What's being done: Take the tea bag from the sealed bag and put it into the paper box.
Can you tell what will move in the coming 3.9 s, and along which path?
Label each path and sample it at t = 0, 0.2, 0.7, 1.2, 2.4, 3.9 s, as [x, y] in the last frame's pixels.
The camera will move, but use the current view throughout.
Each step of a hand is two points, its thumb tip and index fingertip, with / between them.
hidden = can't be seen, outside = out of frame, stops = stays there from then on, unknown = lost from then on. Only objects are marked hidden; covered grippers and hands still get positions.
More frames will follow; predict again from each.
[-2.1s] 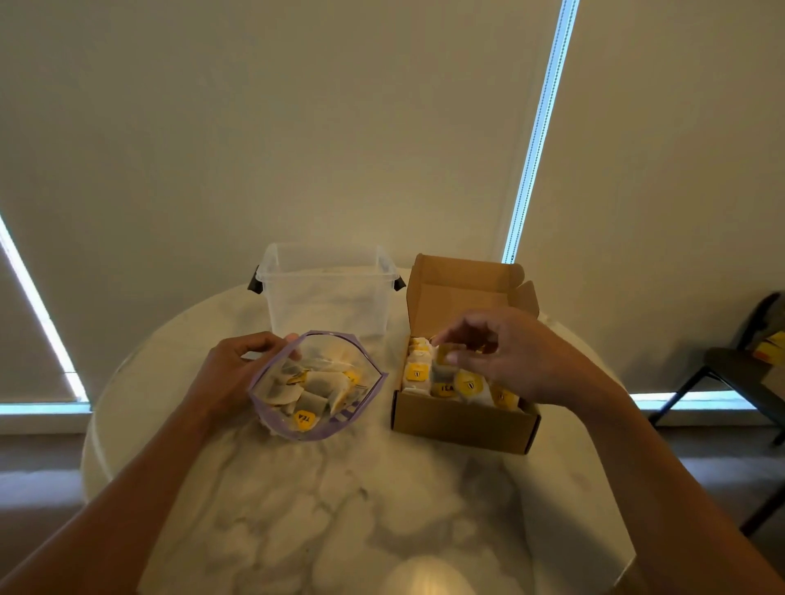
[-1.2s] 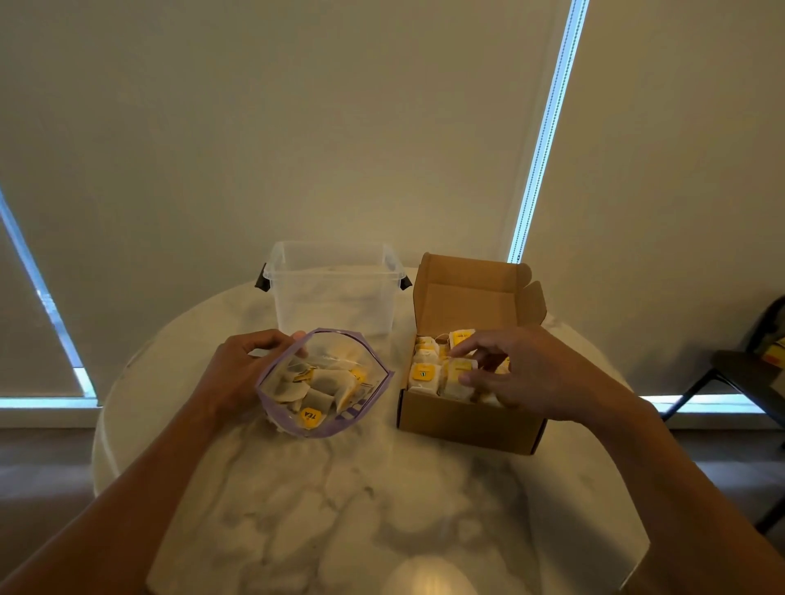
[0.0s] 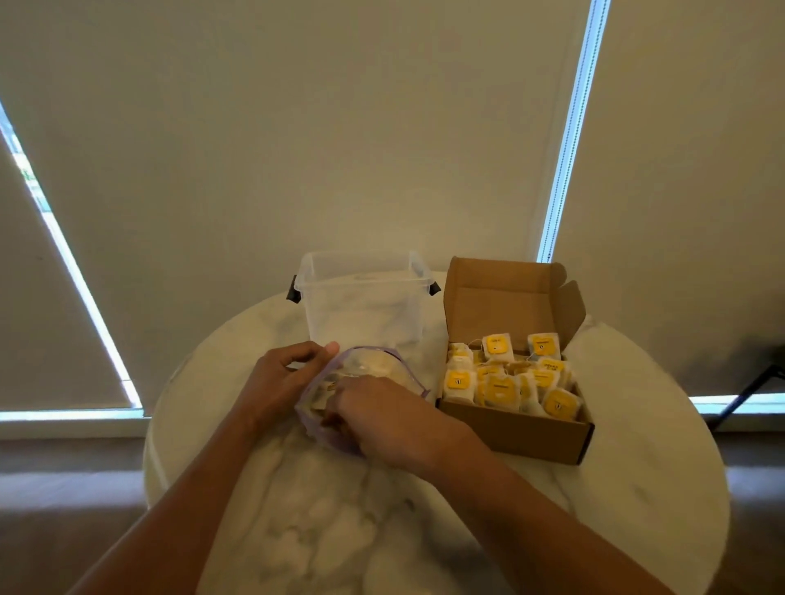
clear zip bag with purple seal: [356, 386] [353, 389] [339, 393] [359, 398] [344, 397] [338, 399]
tea bag with yellow TEA tag: hidden hidden hidden [411, 351] [480, 385] [480, 385]
left hand: [336, 344]/[340, 364] [338, 356]/[341, 364] [341, 361]/[344, 365] [339, 355]/[340, 363] [339, 348]/[341, 367] [335, 363]/[341, 370]
right hand: [346, 427]/[332, 414] [348, 436]/[325, 413] [355, 420]/[337, 401] [407, 338]/[409, 327] [358, 422]/[343, 398] [354, 420]/[350, 408]

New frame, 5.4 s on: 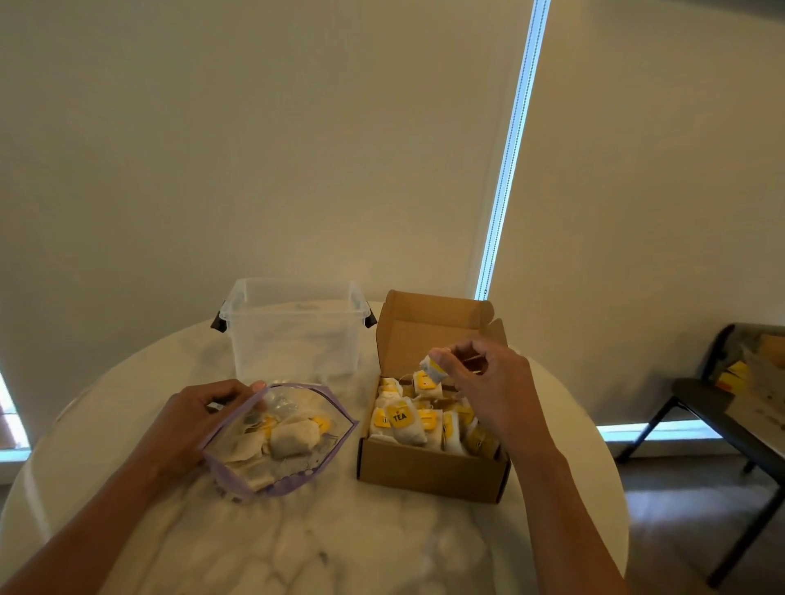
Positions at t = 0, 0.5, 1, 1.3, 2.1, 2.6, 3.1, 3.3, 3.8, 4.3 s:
tea bag with yellow tag: [434, 367] [420, 386] [406, 381] stops
tea bag with yellow tag: hidden hidden hidden hidden [323, 381] [465, 352] [437, 377] stops
left hand: [262, 401]/[264, 406] [259, 399]/[267, 404] [260, 394]/[261, 408] [261, 379]/[261, 405] stops
right hand: [439, 350]/[444, 354] [410, 362]/[408, 355] [274, 405]/[276, 397] [269, 486]/[249, 474] [322, 380]/[335, 361] [471, 339]/[474, 338] [444, 369]/[448, 362] [448, 359]/[454, 351] [277, 443]/[259, 425] [299, 466]/[275, 427]

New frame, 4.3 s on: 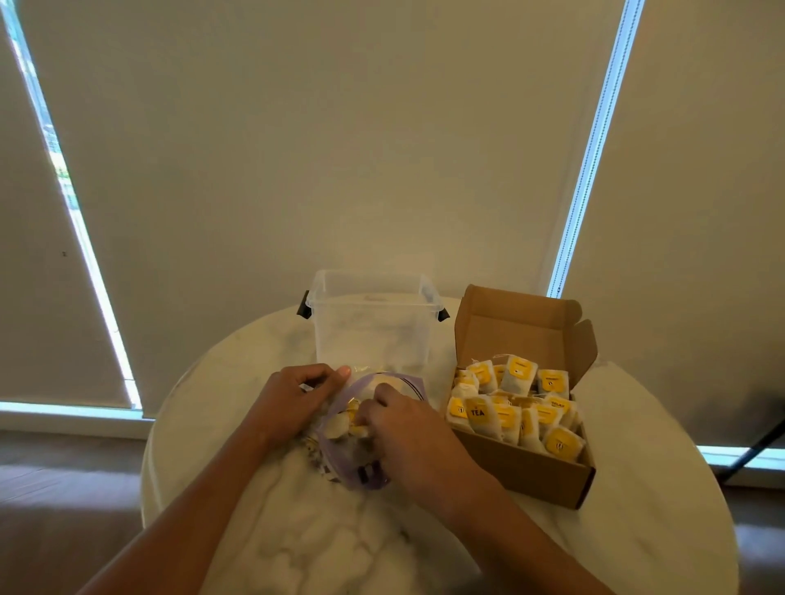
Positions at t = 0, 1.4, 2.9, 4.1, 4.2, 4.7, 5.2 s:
clear zip bag with purple seal: [353, 429] [361, 421] [355, 427] [370, 421] [371, 421] [356, 423] [344, 424]
white tea bag: hidden [548, 361] [536, 381] stops
white tea bag: hidden hidden [362, 402] [500, 374] stops
right hand: [379, 448]/[357, 409] [548, 354]/[555, 346] [376, 383]/[374, 378] [500, 339]/[496, 322] [456, 358]/[452, 346] [374, 446]/[365, 414] [361, 426]/[348, 404]

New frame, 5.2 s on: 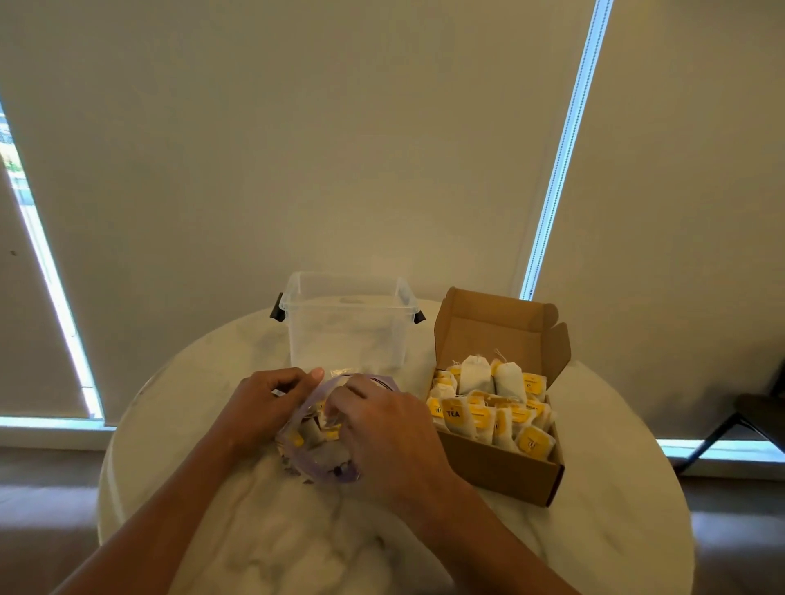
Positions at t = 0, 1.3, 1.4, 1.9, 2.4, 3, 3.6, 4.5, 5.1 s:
clear zip bag with purple seal: [319, 429] [338, 425] [340, 425] [343, 424] [325, 431] [326, 423] [336, 425] [343, 425] [322, 425]
tea bag with yellow tag: hidden hidden hidden hidden hidden hidden [387, 392] [448, 382] [448, 382]
left hand: [319, 367]/[316, 398] [320, 372]/[327, 389] [321, 373]/[328, 389] [321, 370]/[325, 393] [319, 365]/[312, 401] [315, 363]/[319, 392] [313, 363]/[317, 390] [315, 365]/[321, 388] [318, 365]/[296, 406]
right hand: [337, 431]/[324, 408] [462, 351]/[466, 339] [467, 344]/[471, 333] [465, 347]/[463, 332] [342, 435]/[330, 420] [333, 434]/[323, 417] [381, 381]/[383, 380] [456, 369]/[450, 346] [324, 438]/[317, 423]

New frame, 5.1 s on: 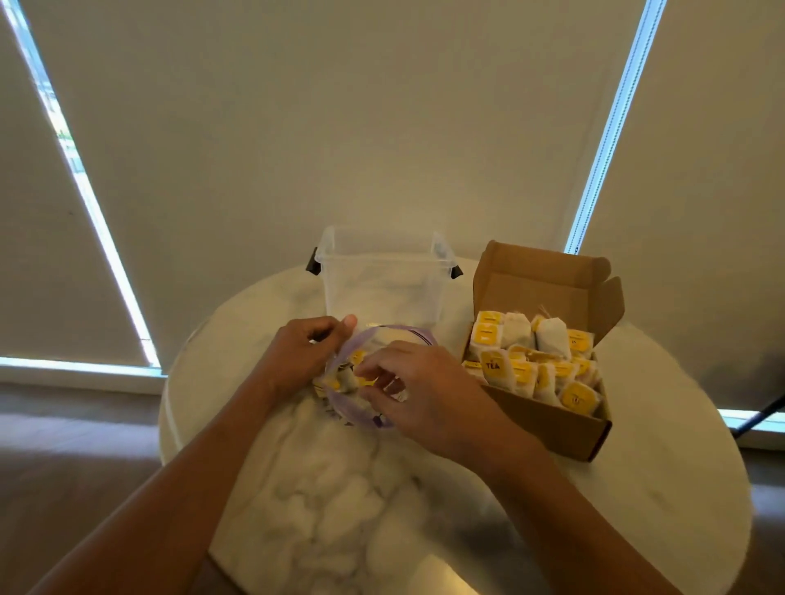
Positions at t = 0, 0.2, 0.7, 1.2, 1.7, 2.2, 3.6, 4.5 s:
clear zip bag with purple seal: [358, 374] [362, 372] [362, 381] [373, 381] [377, 377] [377, 377] [360, 377] [365, 378]
tea bag with yellow tag: hidden hidden [378, 356] [399, 337] [477, 324] [512, 314] [476, 346] [476, 346]
left hand: [353, 316]/[333, 356] [356, 316]/[339, 356] [352, 315]/[350, 349] [353, 315]/[356, 345] [350, 315]/[354, 343] [351, 316]/[357, 341] [351, 316]/[343, 353] [350, 315]/[353, 346]
right hand: [362, 385]/[354, 371] [361, 392]/[351, 374] [378, 351]/[373, 343] [408, 333]/[400, 328] [471, 305]/[471, 317] [524, 308]/[520, 292] [376, 374]/[369, 365] [395, 344]/[394, 338]

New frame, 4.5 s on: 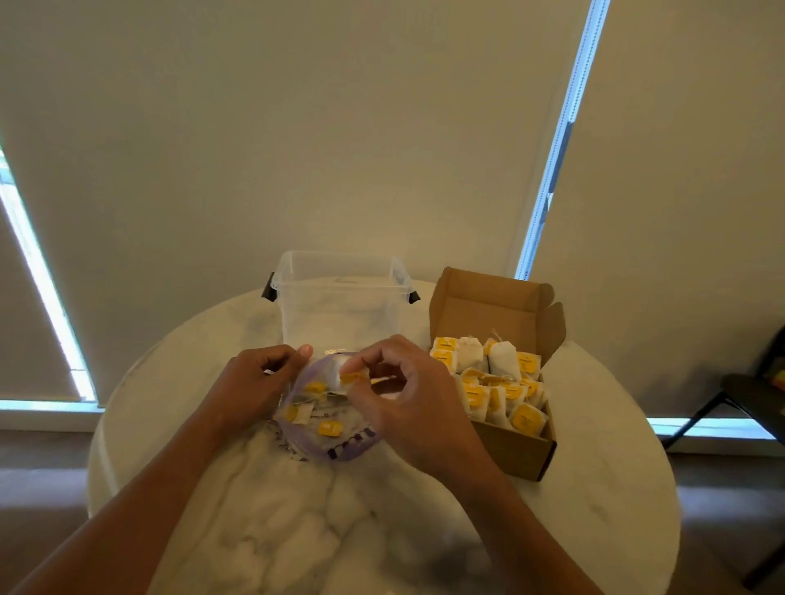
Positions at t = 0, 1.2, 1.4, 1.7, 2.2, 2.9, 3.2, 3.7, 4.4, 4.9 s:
tea bag with yellow tag: [351, 374] [473, 356] stops
tea bag with yellow tag: hidden hidden hidden hidden hidden [341, 401] [342, 390] [357, 388] [525, 320] [508, 356]
left hand: [308, 344]/[311, 375] [310, 345]/[306, 379] [310, 343]/[289, 386] [307, 342]/[295, 383] [307, 339]/[311, 371] stops
right hand: [352, 374]/[351, 368] [336, 390]/[332, 378] [320, 430]/[309, 420] [331, 450]/[321, 429] [332, 442]/[322, 391] [346, 402]/[339, 391] [358, 386]/[355, 378] [382, 377]/[362, 372] [527, 317]/[536, 300] [502, 355]/[506, 327]

